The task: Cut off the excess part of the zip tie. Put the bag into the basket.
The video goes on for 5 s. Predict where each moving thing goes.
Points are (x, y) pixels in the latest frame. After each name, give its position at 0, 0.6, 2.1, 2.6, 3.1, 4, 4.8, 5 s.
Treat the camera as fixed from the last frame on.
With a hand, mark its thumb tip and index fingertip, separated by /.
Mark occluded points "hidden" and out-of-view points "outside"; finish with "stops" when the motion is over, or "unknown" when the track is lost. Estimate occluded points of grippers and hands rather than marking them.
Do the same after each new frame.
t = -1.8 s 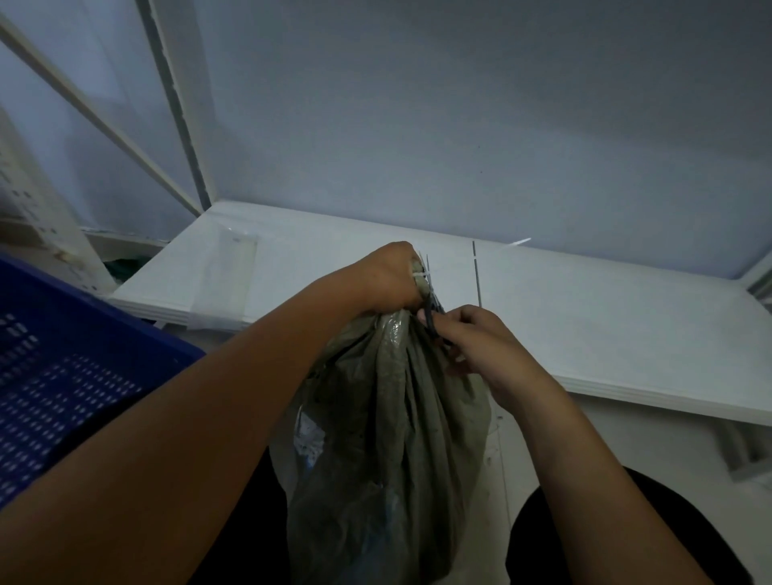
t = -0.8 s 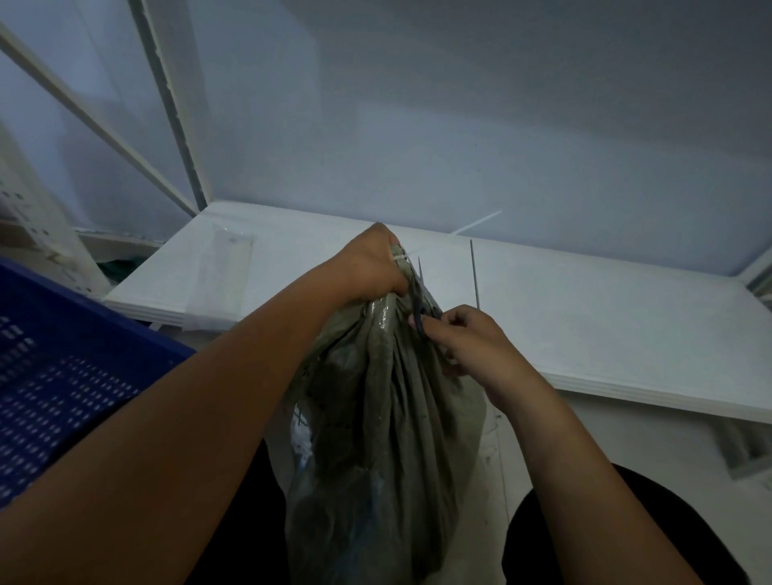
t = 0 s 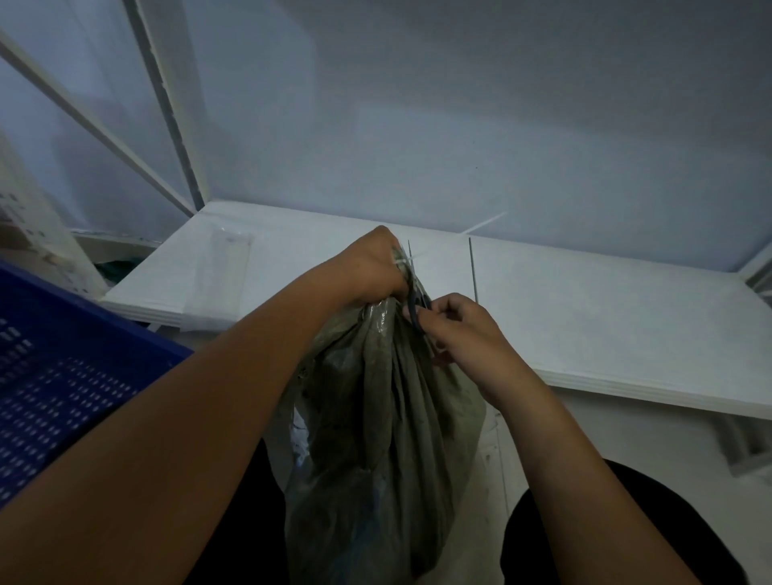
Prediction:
green woven sack: (381, 422) (383, 429) (405, 424) (457, 437) (466, 440) (461, 435) (436, 448) (419, 490)
black-handled scissors: (414, 292) (419, 297) (449, 283) (509, 303) (528, 318) (546, 312) (549, 325) (549, 325)
white zip tie tail: (463, 233) (460, 249) hidden hidden hidden hidden hidden hidden
left hand: (405, 296)/(403, 260) (408, 300)/(404, 239) (450, 289)/(431, 276) (516, 305)/(496, 307) (526, 321)/(508, 320) (518, 320)/(501, 316) (438, 370)/(451, 339) (405, 374)/(433, 349)
right hand: (407, 306)/(425, 319) (408, 306)/(420, 328) (447, 278)/(449, 296) (511, 303)/(508, 314) (529, 320)/(536, 332) (545, 328)/(546, 327) (473, 358)/(446, 344) (425, 402)/(415, 370)

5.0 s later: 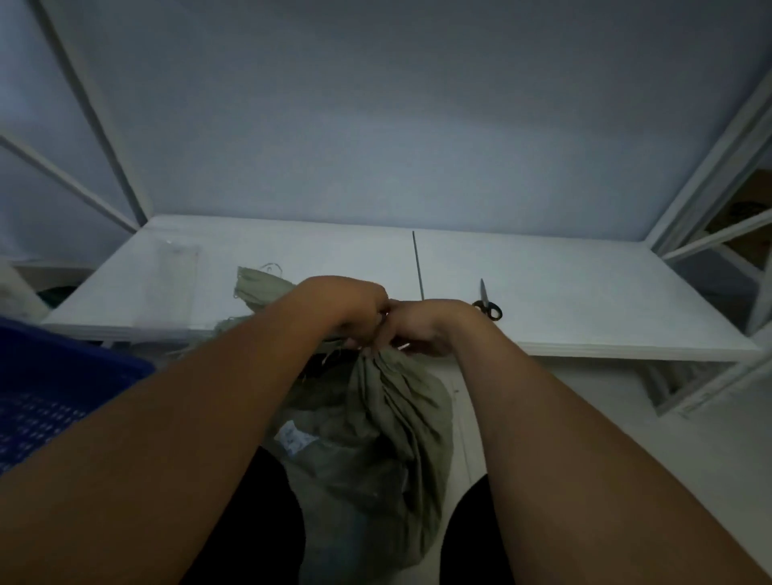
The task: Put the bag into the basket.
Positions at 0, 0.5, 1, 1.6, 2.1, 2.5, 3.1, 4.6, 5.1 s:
green woven sack: (368, 440) (335, 470) (322, 488) (338, 460) (339, 459) (335, 441) (300, 413) outside outside
left hand: (348, 343)/(374, 321) (251, 354)/(271, 328) (168, 333)/(164, 328) (325, 419)/(317, 332) (354, 450)/(321, 359) (331, 455)/(301, 390) (248, 328)/(265, 343) unknown
right hand: (365, 362)/(358, 341) (272, 379)/(304, 369) (271, 394)/(281, 388) (303, 306)/(322, 298) (289, 237)/(310, 244) (311, 263)/(320, 242) (361, 239)/(354, 248) outside unknown

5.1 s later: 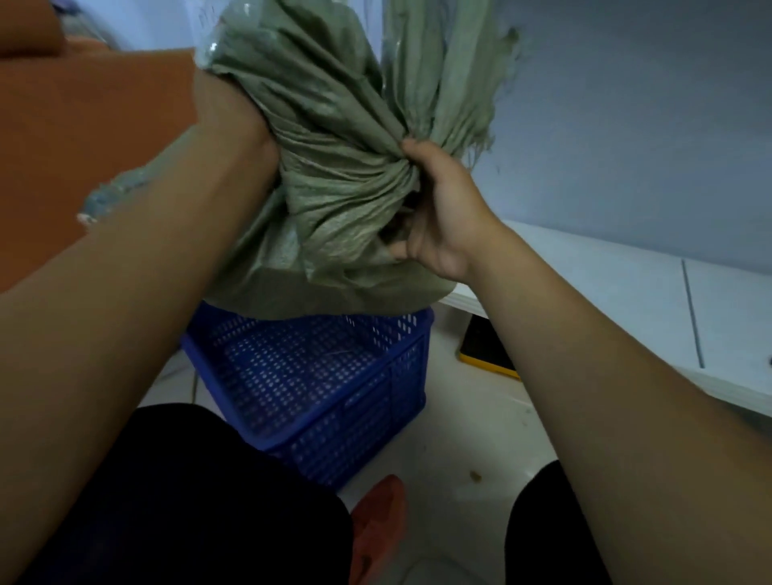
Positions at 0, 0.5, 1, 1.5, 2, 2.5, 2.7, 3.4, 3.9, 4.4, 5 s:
green woven sack: (369, 272) (328, 315) (296, 350) (283, 345) (287, 333) (285, 330) (286, 333) (287, 348) (276, 338) (284, 365) (288, 380)

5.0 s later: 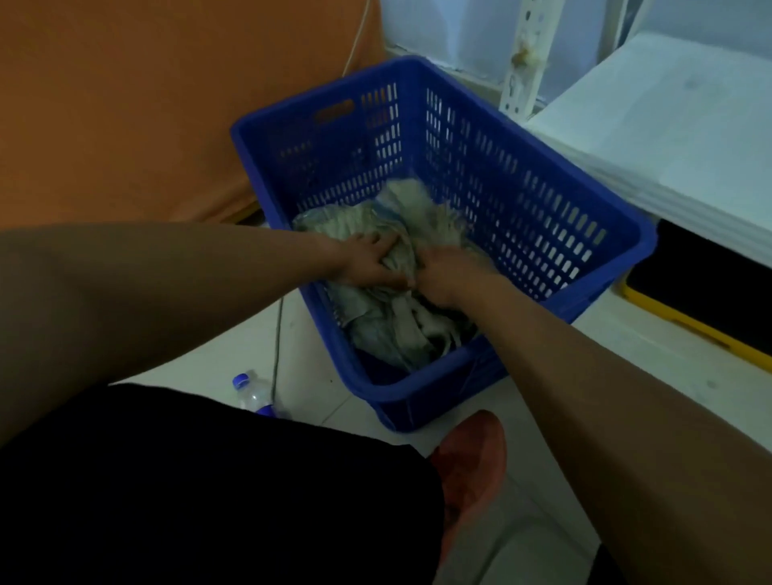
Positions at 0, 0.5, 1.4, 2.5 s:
left hand: (409, 286)/(393, 231) (383, 293)/(395, 214) (389, 257)/(401, 250) (377, 335)/(400, 249)
right hand: (409, 279)/(420, 259) (416, 259)/(415, 226) (404, 256)/(433, 234) (427, 266)/(442, 234)

